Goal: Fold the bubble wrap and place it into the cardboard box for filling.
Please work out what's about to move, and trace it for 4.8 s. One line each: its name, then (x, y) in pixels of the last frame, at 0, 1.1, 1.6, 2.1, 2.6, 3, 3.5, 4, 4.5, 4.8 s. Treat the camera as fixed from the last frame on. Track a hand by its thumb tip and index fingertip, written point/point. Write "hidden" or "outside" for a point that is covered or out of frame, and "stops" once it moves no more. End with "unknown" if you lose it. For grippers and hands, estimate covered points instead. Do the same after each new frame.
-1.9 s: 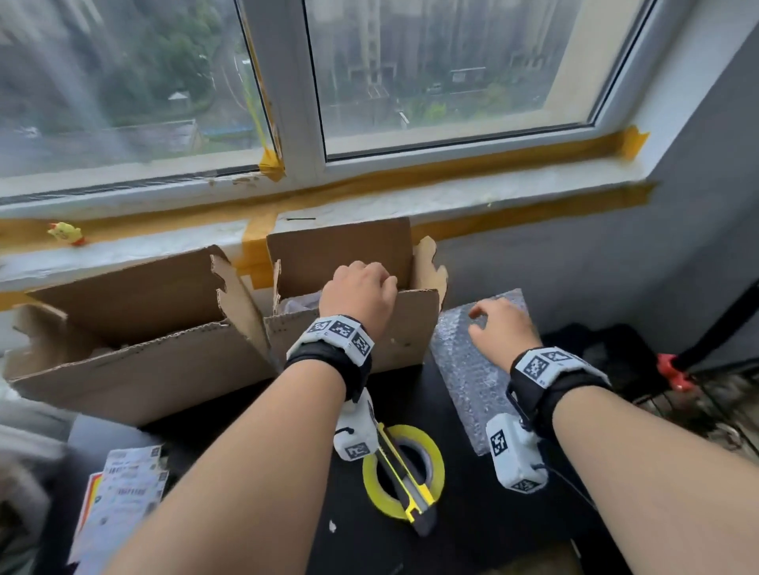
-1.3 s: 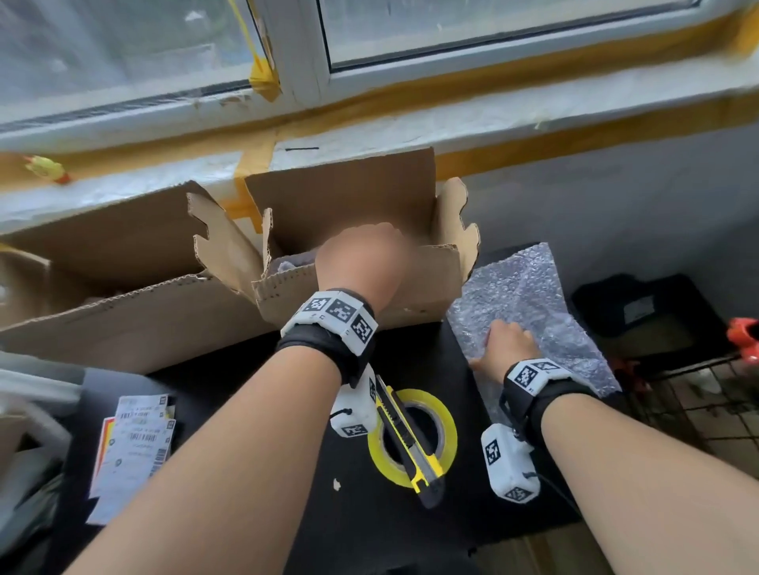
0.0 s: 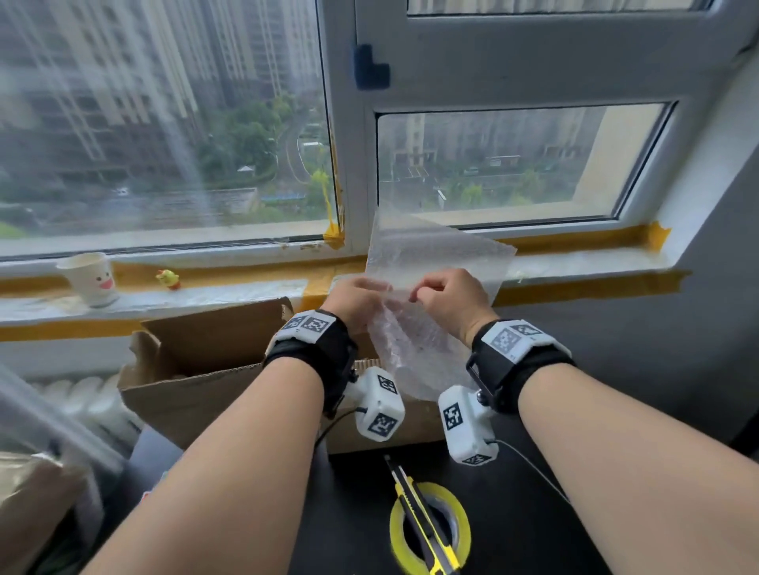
bubble wrap sheet: (427, 296) (299, 298) (228, 303) (201, 287) (195, 321) (211, 342) (217, 365) (226, 367) stops
left hand: (392, 307)/(394, 294) (263, 298)/(246, 283) (207, 287)/(196, 284) (160, 293)/(164, 285) (167, 335)/(177, 320) (181, 368)/(189, 362) (202, 398)/(206, 381) (211, 398)/(216, 373) (211, 386)/(217, 379) (213, 378)/(223, 366)
right hand: (419, 293)/(410, 305) (355, 282)/(358, 271) (276, 301)/(290, 302) (282, 295)/(268, 287) (266, 307)/(252, 306) (259, 332)/(251, 329) (274, 357)/(277, 350) (249, 383)/(247, 371) (240, 373)/(242, 364) (240, 375)/(247, 372)

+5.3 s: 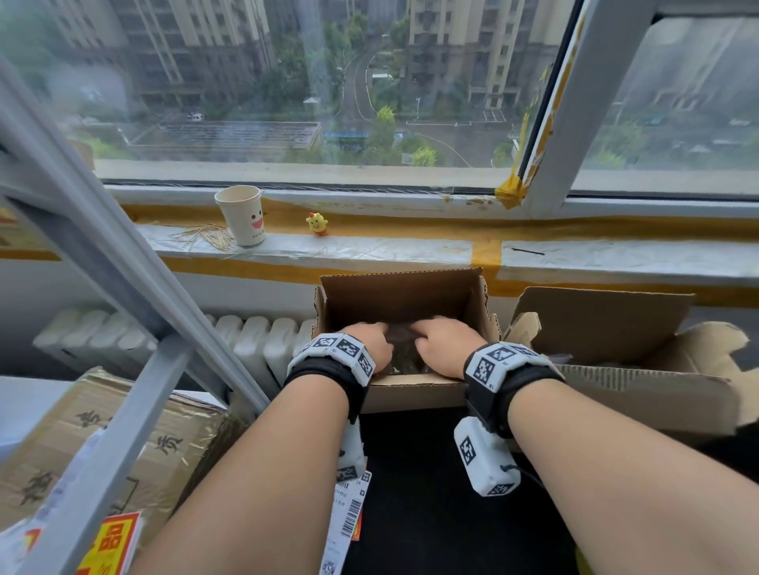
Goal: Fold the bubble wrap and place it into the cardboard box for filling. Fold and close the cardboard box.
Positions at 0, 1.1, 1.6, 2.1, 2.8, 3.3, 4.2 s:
small cardboard box: (617, 370) (617, 370) (617, 370) (617, 370) (617, 370) (616, 392) (631, 469)
yellow tape roll: (650, 567) (650, 567) (650, 567) outside outside stops
yellow and black utility knife: (618, 537) (618, 537) (618, 537) outside outside stops
left hand: (389, 344)/(383, 333) (618, 385)/(599, 413) (574, 521)/(577, 538) (676, 539)/(664, 542) (675, 482)/(679, 491) (591, 429)/(549, 429) (548, 387)/(522, 433)
right hand: (420, 337)/(407, 333) (659, 402)/(694, 437) (623, 551)/(623, 503) (707, 543)/(717, 530) (753, 464)/(755, 453) (726, 366)/(727, 393) outside

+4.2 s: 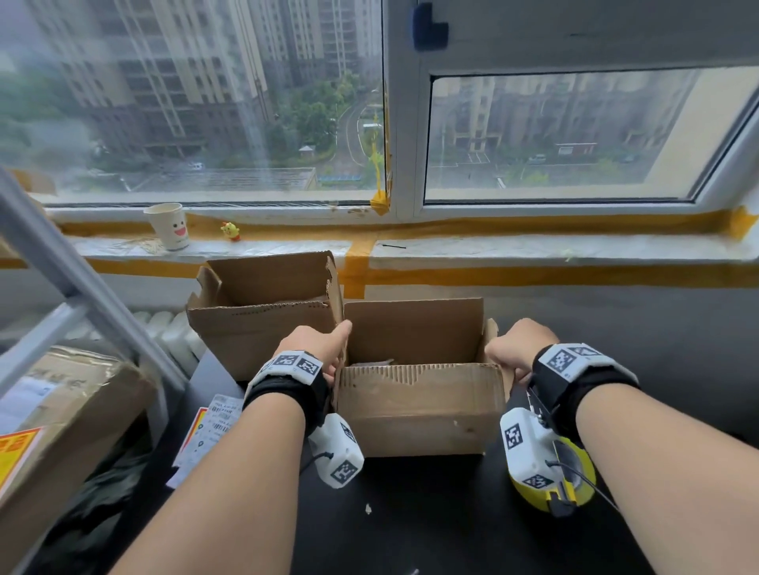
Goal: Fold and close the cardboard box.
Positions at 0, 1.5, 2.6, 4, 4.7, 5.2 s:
yellow tape roll: (555, 475) (555, 475) (555, 475) (555, 475) (537, 459) (546, 435)
yellow and black utility knife: (557, 480) (557, 480) (557, 480) (544, 448) (492, 477) (492, 477)
left hand: (350, 323)/(336, 360) (372, 389)/(377, 378) (374, 338)/(373, 330) (418, 387)/(408, 381) stops
right hand: (498, 357)/(504, 364) (456, 342)/(476, 369) (451, 395)/(461, 365) (530, 456)/(558, 446) (520, 441)/(538, 457) (536, 408)/(547, 427)

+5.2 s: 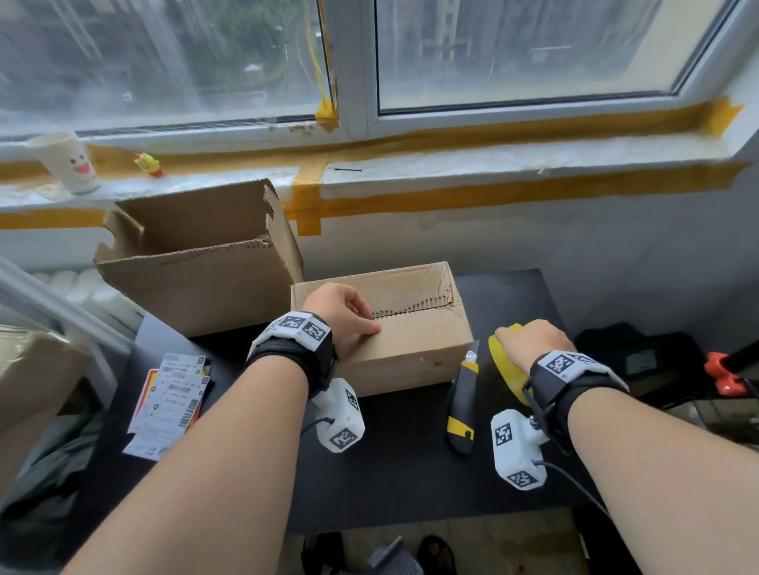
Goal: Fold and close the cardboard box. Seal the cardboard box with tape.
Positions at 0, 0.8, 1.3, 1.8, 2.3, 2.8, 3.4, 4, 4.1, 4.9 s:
yellow tape roll: (515, 362) (412, 264) (345, 229) (299, 215) (267, 206) (282, 202) (283, 194) (288, 191) (289, 189) (316, 175)
left hand: (379, 325)/(369, 320) (407, 208)/(408, 240) (345, 213)/(365, 224) (350, 212)/(354, 210) (339, 197)/(342, 205) (336, 204)/(347, 201) (335, 196)/(354, 198) (350, 191)/(355, 197) (346, 191)/(354, 195) (352, 164)/(346, 234)
right hand: (504, 334)/(516, 352) (424, 198)/(425, 212) (409, 176)/(419, 221) (375, 184)/(374, 199) (367, 182)/(365, 200) (385, 185)/(380, 200) (376, 177)/(374, 195) (390, 183)/(392, 192) (390, 181)/(390, 191) (404, 158)/(395, 178)

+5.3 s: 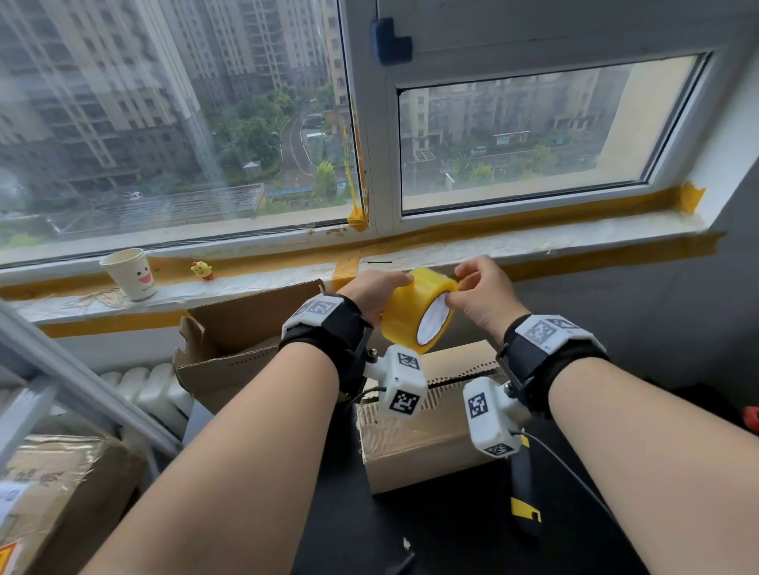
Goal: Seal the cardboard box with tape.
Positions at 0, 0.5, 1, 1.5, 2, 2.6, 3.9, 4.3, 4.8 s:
yellow tape roll: (419, 309) (429, 324) (427, 322) (423, 325) (419, 330) (424, 330) (425, 326) (419, 310) (435, 323)
left hand: (413, 277)/(409, 285) (414, 298)/(420, 300) (436, 300)/(430, 306) (437, 315)/(427, 321) (426, 302)/(424, 313) (411, 299)/(418, 307) (432, 324)/(428, 323) (413, 292)/(416, 301) (401, 323)/(395, 275)
right hand: (446, 301)/(453, 277) (443, 297)/(443, 298) (444, 300)/(443, 304) (440, 302)/(437, 301) (440, 308)/(436, 303) (443, 307)/(438, 308) (440, 303)/(437, 300) (448, 293)/(453, 298) (443, 291)/(438, 297)

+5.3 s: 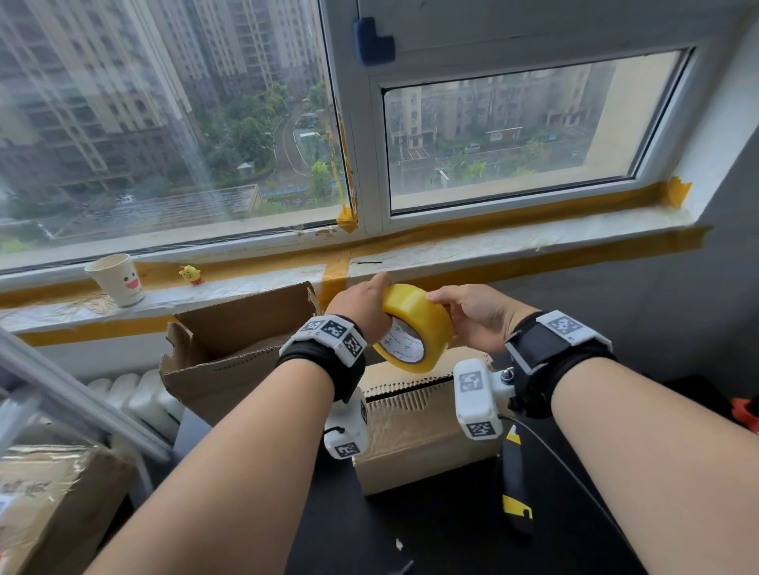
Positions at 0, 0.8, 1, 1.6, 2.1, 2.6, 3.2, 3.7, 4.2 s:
yellow tape roll: (412, 327) (405, 321) (406, 322) (404, 312) (429, 325) (427, 332) stops
left hand: (380, 311)/(392, 283) (375, 304)/(386, 276) (376, 308)/(386, 279) (371, 296)/(379, 277) (384, 298)/(398, 292) (380, 300)/(387, 303) (381, 301)/(380, 307) (385, 296)/(385, 300) (381, 306)/(391, 310)
right hand: (424, 298)/(411, 310) (421, 305)/(406, 311) (420, 300)/(406, 310) (431, 310)/(409, 305) (412, 319)/(416, 312) (407, 328)/(411, 319) (404, 334)/(405, 327) (416, 322)/(413, 317) (414, 323)/(412, 318)

